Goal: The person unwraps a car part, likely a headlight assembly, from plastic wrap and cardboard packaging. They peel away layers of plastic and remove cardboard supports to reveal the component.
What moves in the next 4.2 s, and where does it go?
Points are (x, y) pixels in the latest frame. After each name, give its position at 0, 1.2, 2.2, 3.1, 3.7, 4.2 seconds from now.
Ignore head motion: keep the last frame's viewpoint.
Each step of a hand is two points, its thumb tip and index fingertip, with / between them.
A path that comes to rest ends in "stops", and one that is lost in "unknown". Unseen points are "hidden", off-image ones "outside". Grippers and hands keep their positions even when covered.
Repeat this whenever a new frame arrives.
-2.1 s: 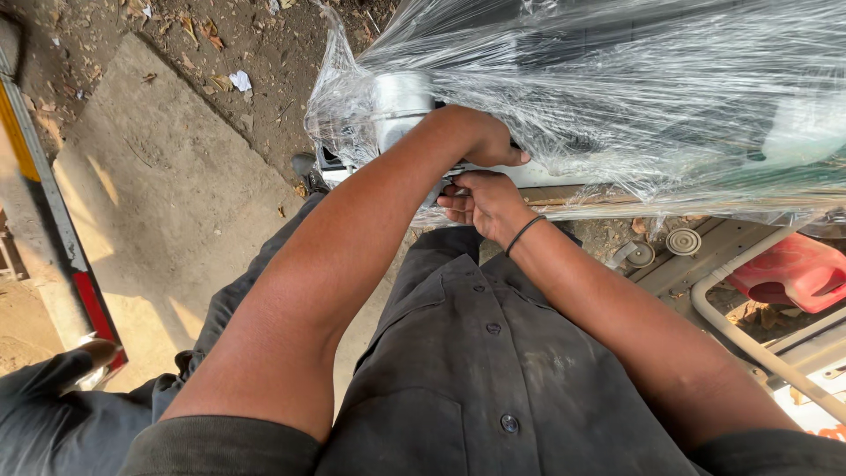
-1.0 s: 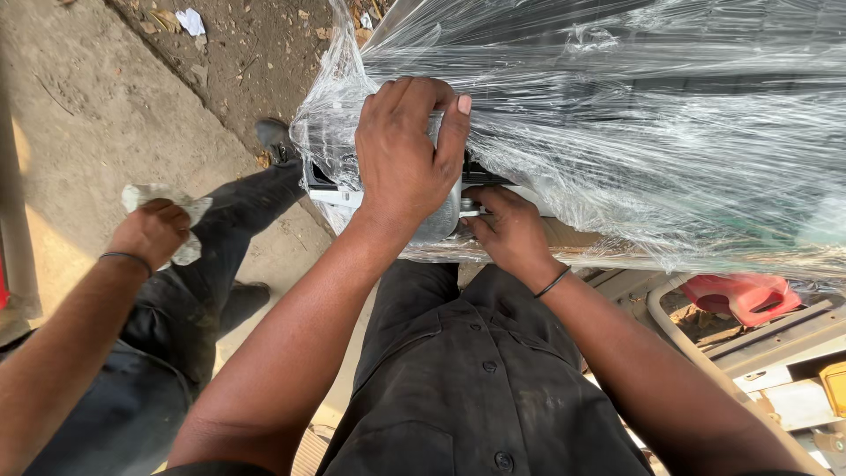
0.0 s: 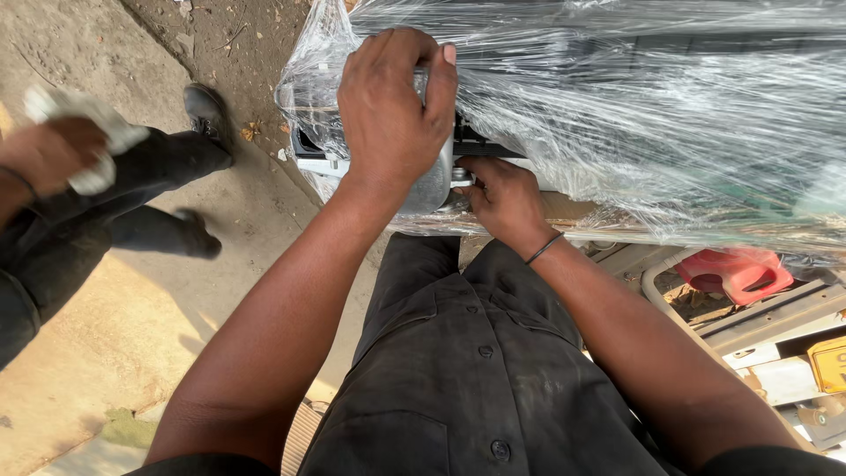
clear plastic wrap: (582, 119) (599, 204) (687, 188) (567, 188) (541, 150) (605, 82)
left hand: (446, 49)/(431, 67) (525, 316)/(503, 311) (613, 104)/(607, 99) (456, 111)/outside (649, 190)/(679, 170) (726, 41)/(756, 32)
right hand: (460, 190)/(461, 164) (529, 340)/(537, 332) (598, 366)/(612, 356) (554, 324)/(581, 304) (648, 238)/(660, 242) (665, 339)/(665, 346)

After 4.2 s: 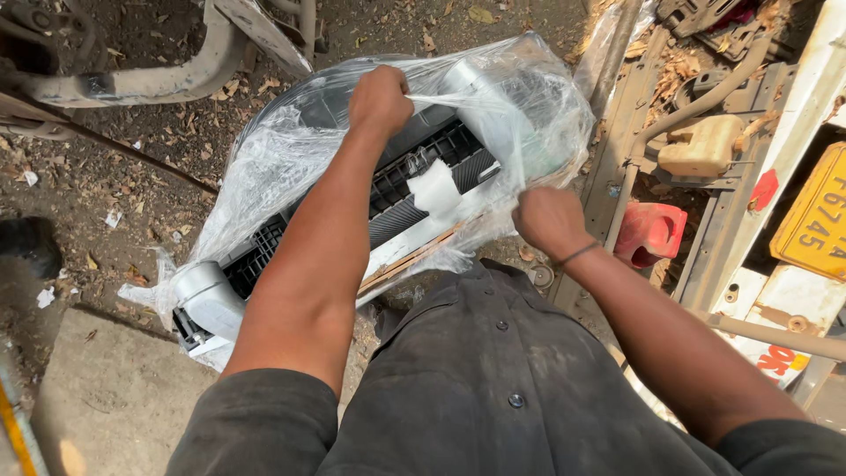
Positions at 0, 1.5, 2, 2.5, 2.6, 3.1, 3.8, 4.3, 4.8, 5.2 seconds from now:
clear plastic wrap: (370, 139) (424, 124) (435, 112) (437, 106) (440, 102) (452, 93) (460, 88) (464, 81) (510, 48) (510, 54)
left hand: (396, 106)/(404, 99) (531, 69)/(531, 65) (542, 49)/(548, 43) (551, 47)/(559, 39) (554, 46)/(561, 39) (565, 37)/(575, 31) (580, 38)/(588, 30) (574, 44)/(583, 33) (581, 35)/(590, 24) (572, 37)/(583, 24)
right hand: (516, 212)/(527, 218) (557, 210)/(565, 224) (529, 292)/(541, 293) (578, 183)/(583, 192) (590, 184)/(590, 194) (622, 185)/(623, 196) (622, 64)/(630, 71) (652, 63)/(652, 66) (722, 302)/(726, 317) (632, 204)/(639, 206)

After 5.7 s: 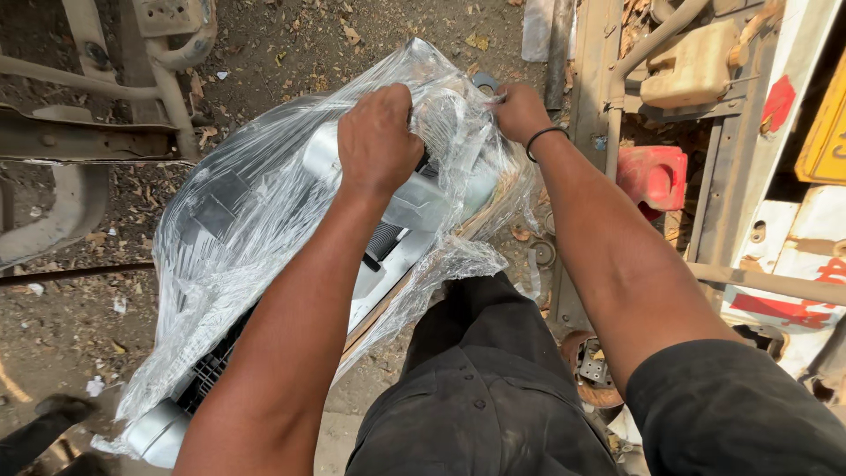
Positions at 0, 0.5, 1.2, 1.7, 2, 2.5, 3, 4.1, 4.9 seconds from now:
clear plastic wrap: (311, 218) (303, 217) (381, 173) (308, 281) (376, 400) (410, 359) (408, 322) (376, 368) (254, 306)
torn strip of clear plastic: hidden hidden hidden (578, 354) (501, 450) (447, 433) outside outside outside
left hand: (397, 122)/(396, 117) (400, 146)/(397, 138) (389, 165)/(389, 146) (514, 310)/(501, 255) (505, 392)/(498, 381) (469, 447)/(462, 446) outside (423, 376)/(421, 382) (374, 382)/(348, 362)
right hand: (483, 106)/(495, 97) (504, 103)/(515, 100) (631, 238)/(648, 244) (639, 277)/(651, 274) (522, 387)/(531, 385) (480, 344)/(456, 317) (454, 335)/(436, 318) (464, 257)/(494, 226) (516, 276)/(508, 279)

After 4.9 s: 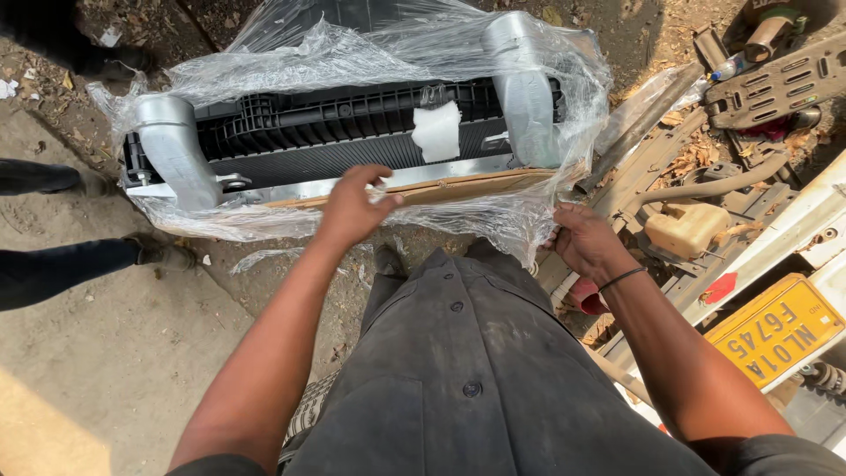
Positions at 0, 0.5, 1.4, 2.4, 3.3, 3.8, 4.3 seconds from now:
clear plastic wrap: (357, 66) (349, 55) (396, 41) (495, 55) (476, 59) (468, 53) (422, 1)
left hand: (401, 199)/(390, 171) (436, 226)/(434, 221) (553, 145)/(582, 117) (607, 145)/(598, 143) (580, 185)/(591, 153) (557, 188)/(571, 125) (558, 146)/(563, 112)
right hand: (552, 215)/(544, 213) (548, 182)/(578, 177) (534, 236)/(541, 246) (593, 189)/(621, 171) (596, 179)/(601, 167) (710, 102)/(711, 94) outside

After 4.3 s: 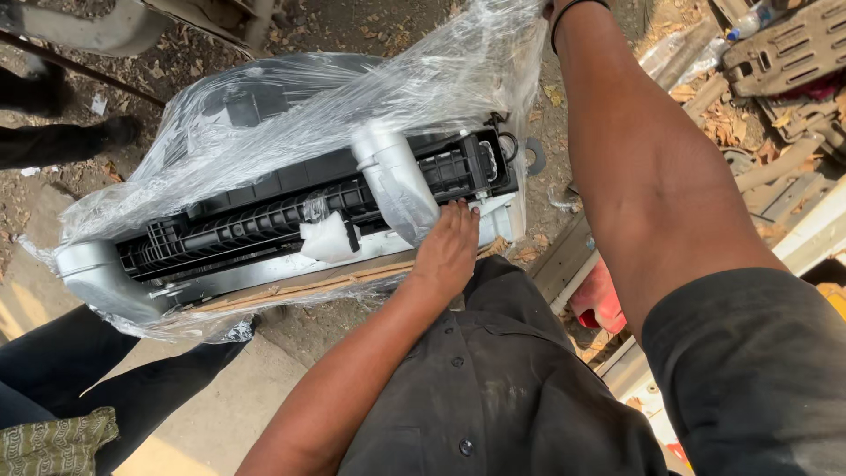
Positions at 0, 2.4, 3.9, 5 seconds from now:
clear plastic wrap: (304, 112) hidden (299, 82) (307, 92)
black and silver radiator assembly: (291, 212) (295, 237) (290, 234) (299, 210)
left hand: (466, 245)/(470, 206) (491, 231)/(478, 204) (504, 236)/(485, 197) (511, 263)/(492, 219)

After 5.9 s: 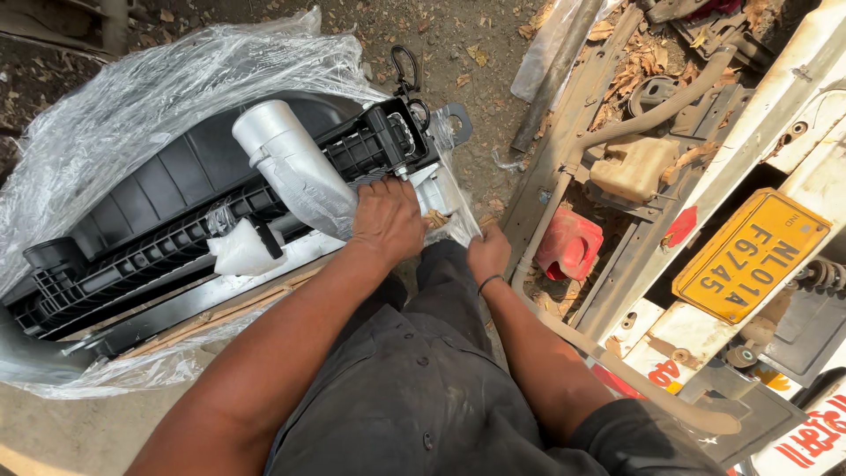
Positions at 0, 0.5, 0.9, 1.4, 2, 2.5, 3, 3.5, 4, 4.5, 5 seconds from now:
clear plastic wrap: (165, 106) (151, 133) (199, 149) (267, 65) (273, 45) (286, 41) (265, 38) (265, 32) (303, 32) (298, 24) (310, 28)
black and silver radiator assembly: (225, 218) (240, 226) (268, 228) (331, 176) (337, 151) (339, 146) (331, 141) (330, 132) (350, 125) (360, 121) (369, 127)
left hand: (424, 223)/(397, 194) (436, 212)/(405, 178) (443, 219)/(410, 187) (452, 209)/(426, 163) (455, 207)/(427, 156) (454, 205)/(426, 153) (452, 200)/(424, 153) (449, 196)/(418, 150) stops
right hand: (481, 239)/(486, 241) (497, 380)/(500, 376) (573, 328)/(561, 310) (455, 153)/(461, 148) (460, 150)/(461, 155) (461, 146)/(470, 154) (462, 151)/(468, 155) (468, 162)/(471, 166) (466, 160)/(465, 153) (451, 147)/(445, 137) (464, 137)/(460, 143)

